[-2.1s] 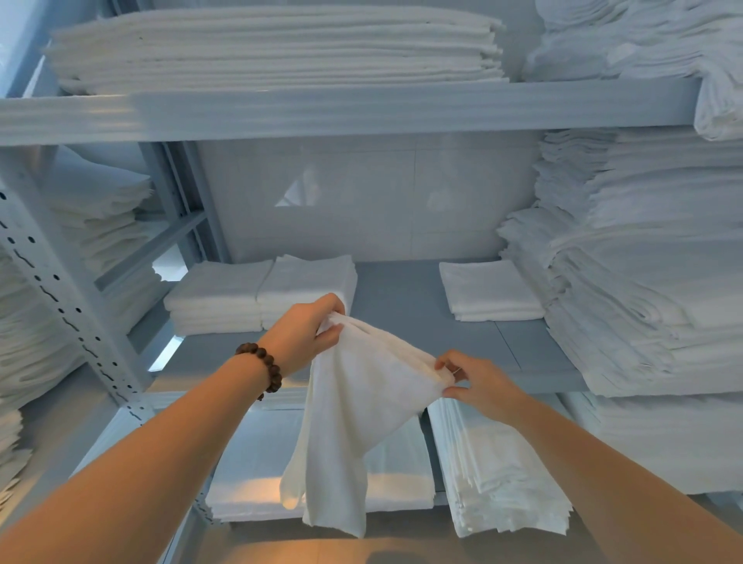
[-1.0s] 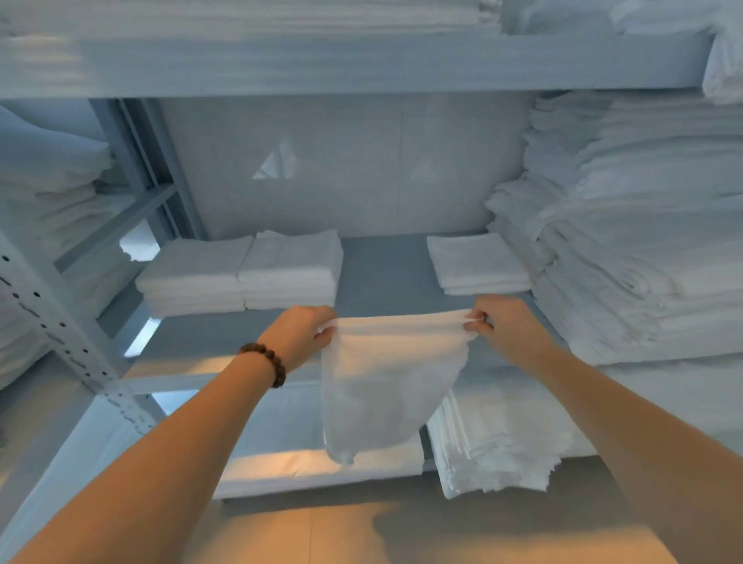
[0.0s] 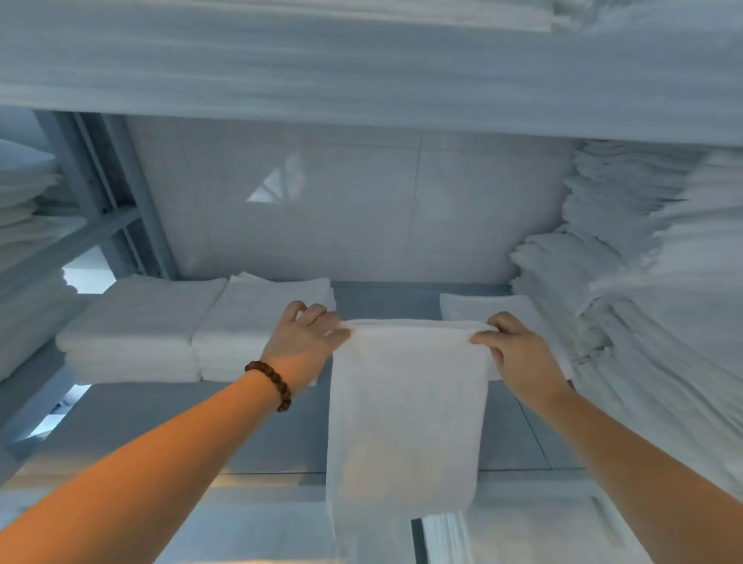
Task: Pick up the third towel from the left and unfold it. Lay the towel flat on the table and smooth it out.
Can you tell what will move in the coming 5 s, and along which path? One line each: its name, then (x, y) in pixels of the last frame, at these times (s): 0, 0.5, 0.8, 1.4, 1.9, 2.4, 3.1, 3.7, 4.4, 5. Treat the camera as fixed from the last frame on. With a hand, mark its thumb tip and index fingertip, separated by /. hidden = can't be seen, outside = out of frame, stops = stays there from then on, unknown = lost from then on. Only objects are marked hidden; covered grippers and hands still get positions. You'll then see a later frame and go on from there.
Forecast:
white towel: (406, 421) (396, 394) (397, 384) (399, 399) (391, 385) (389, 375) (390, 374) (394, 376) (398, 382) (399, 383)
left hand: (295, 369)/(330, 342) (374, 343)/(352, 319) (369, 345)/(356, 321) (397, 404)/(389, 374) (386, 369)/(380, 348) (375, 406)/(377, 379) (372, 448)/(371, 425) (348, 452)/(386, 416) (346, 498)/(389, 467) (351, 502)/(369, 463)
right hand: (486, 343)/(483, 344) (422, 333)/(430, 325) (417, 339)/(426, 323) (408, 397)/(413, 372) (397, 369)/(403, 348) (409, 398)/(410, 374) (438, 445)/(433, 421) (468, 464)/(434, 424) (470, 473)/(429, 436) (475, 520)/(441, 474)

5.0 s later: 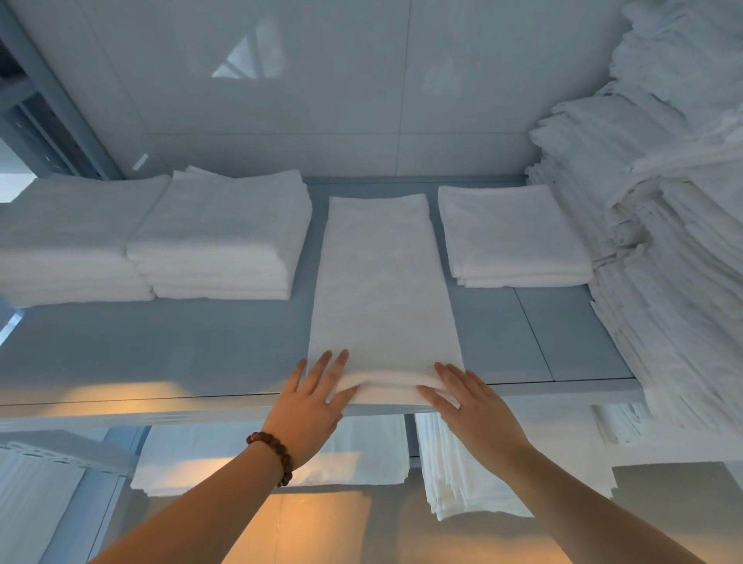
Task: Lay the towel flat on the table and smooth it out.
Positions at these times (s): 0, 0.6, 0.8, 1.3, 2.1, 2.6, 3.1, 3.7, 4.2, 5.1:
white towel: (383, 295) (385, 303) (385, 306) (382, 311) (386, 319) (388, 301) (383, 295) (382, 309) (379, 290) (379, 298)
left hand: (329, 423)/(349, 384) (305, 440)/(310, 432) (323, 433)/(319, 426) (388, 397)/(386, 358) (379, 284)/(373, 257) (372, 233)/(354, 213) (374, 243)/(362, 223) (364, 325)/(356, 294) (375, 315)/(368, 287) (360, 434)/(362, 380)
right hand: (466, 437)/(429, 393) (498, 430)/(479, 411) (487, 433)/(478, 414) (405, 378)/(394, 350) (382, 281)/(382, 256) (395, 225)/(407, 209) (387, 235)/(391, 218) (409, 315)/(414, 288) (386, 313)/(391, 285) (432, 421)/(415, 371)

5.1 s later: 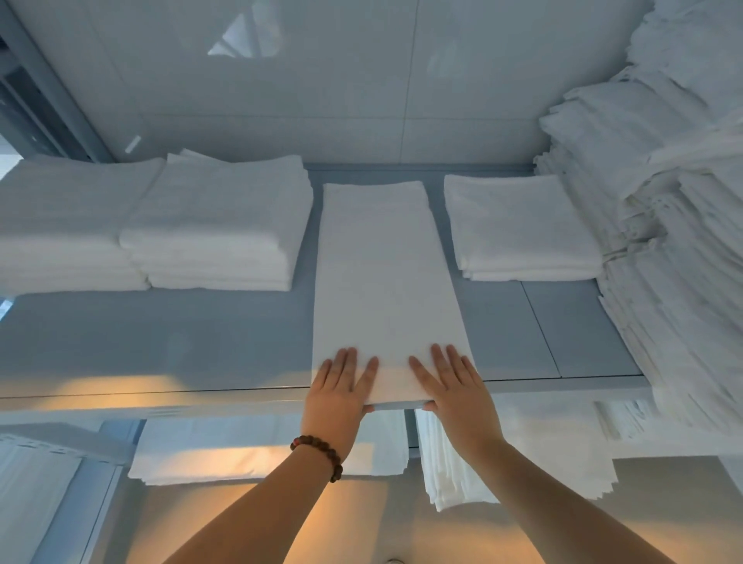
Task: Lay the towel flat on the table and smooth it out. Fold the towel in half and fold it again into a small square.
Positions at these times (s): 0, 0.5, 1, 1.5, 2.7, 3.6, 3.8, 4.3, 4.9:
white towel: (383, 291) (385, 342) (396, 417) (443, 524) (397, 357) (390, 333) (392, 327) stops
left hand: (363, 430)/(365, 375) (320, 460)/(359, 411) outside/(333, 552) outside (325, 281)/(319, 286) (382, 307)/(381, 280) (383, 296)/(381, 274) (382, 333)/(377, 303) (347, 326)/(349, 313)
right hand: (437, 417)/(420, 366) (494, 474)/(450, 430) outside/(493, 545) outside (450, 282)/(456, 285) (394, 306)/(392, 280) (401, 296)/(399, 271) (398, 332)/(399, 301) (428, 323)/(428, 296)

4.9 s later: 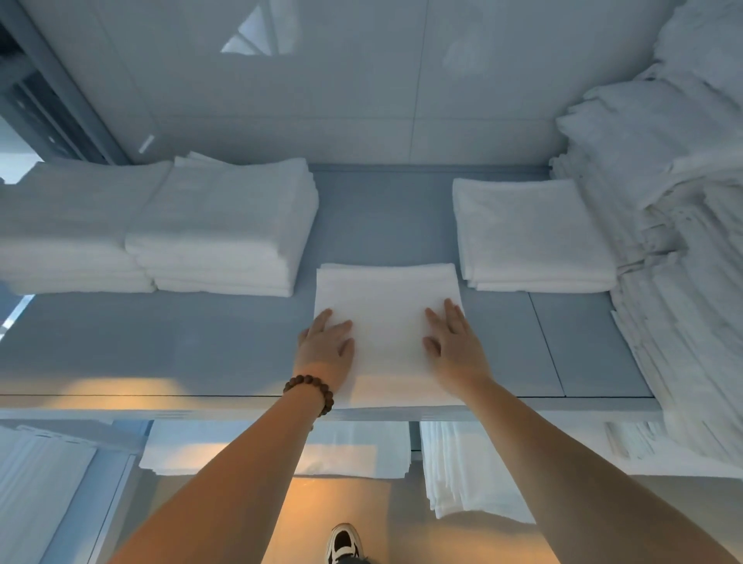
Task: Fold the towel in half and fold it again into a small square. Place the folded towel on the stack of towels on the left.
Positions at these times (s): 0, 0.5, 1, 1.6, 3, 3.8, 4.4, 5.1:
white towel: (389, 333) (391, 340) (393, 350) (399, 359) (154, 250) (148, 212) (147, 213) (142, 208)
left hand: (345, 335)/(349, 320) (337, 338)/(345, 330) (346, 348)/(354, 337) (343, 361)/(352, 353) outside outside/(16, 175) (25, 206)/(31, 187) (34, 236)/(39, 188)
right hand: (428, 335)/(429, 306) (433, 337)/(444, 309) (437, 351)/(448, 324) (453, 360)/(452, 330) (111, 239)/(102, 195) (102, 179)/(108, 156) (75, 200)/(103, 181) (66, 253)/(78, 189)

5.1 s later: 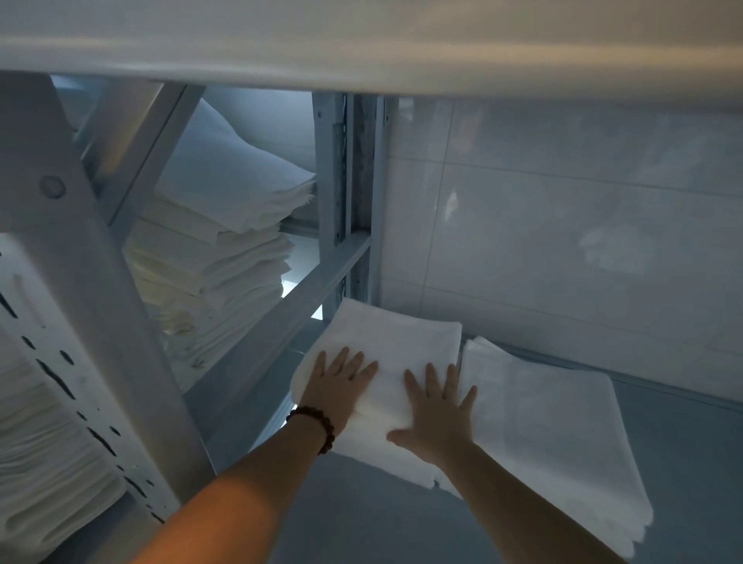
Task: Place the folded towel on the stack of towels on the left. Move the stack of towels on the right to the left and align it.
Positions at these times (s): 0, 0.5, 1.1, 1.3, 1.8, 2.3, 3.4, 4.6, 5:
white towel: (389, 363) (385, 366) (366, 351) stops
left hand: (348, 395)/(372, 353) (349, 429)/(352, 370) (482, 528)/(461, 471) outside/(536, 500) outside outside outside outside outside
right hand: (386, 429)/(408, 365) (393, 431)/(420, 381) (530, 554)/(540, 509) outside/(621, 555) outside outside outside outside outside

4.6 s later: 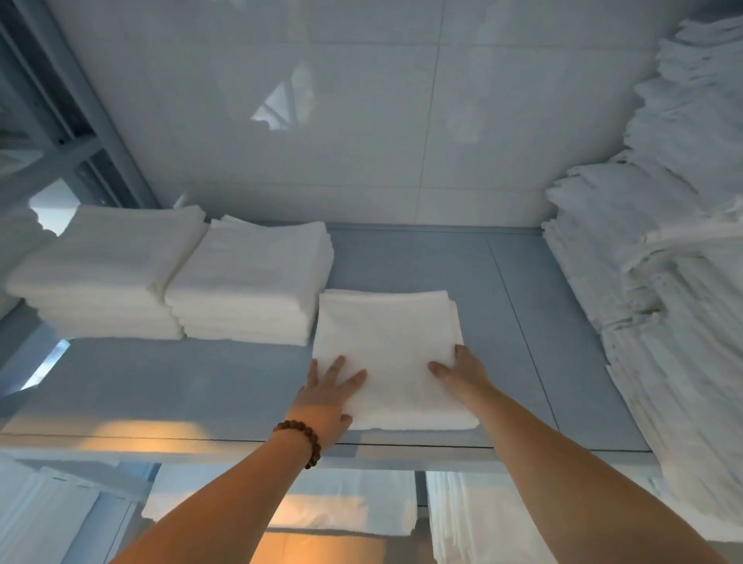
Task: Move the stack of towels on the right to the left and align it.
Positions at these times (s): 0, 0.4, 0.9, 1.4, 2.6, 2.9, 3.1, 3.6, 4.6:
small stack of folded white towels: (392, 359) (402, 355) (404, 357) (419, 344) (215, 177) (245, 251) (259, 272) (260, 282) (231, 180)
left hand: (344, 410)/(364, 368) (384, 415)/(370, 358) (365, 375)/(332, 341) (379, 361)/(379, 310) (143, 167)/(140, 127) (184, 253)/(189, 218) (199, 282)/(199, 249) (197, 279)/(199, 304) (174, 174)/(134, 116)
right hand: (430, 361)/(453, 347) (442, 358)/(466, 340) (443, 360)/(467, 357) (465, 332)/(472, 317) (246, 150)/(268, 149) (282, 233)/(297, 228) (305, 261)/(319, 252) (306, 273)/(322, 271) (266, 164)/(290, 144)

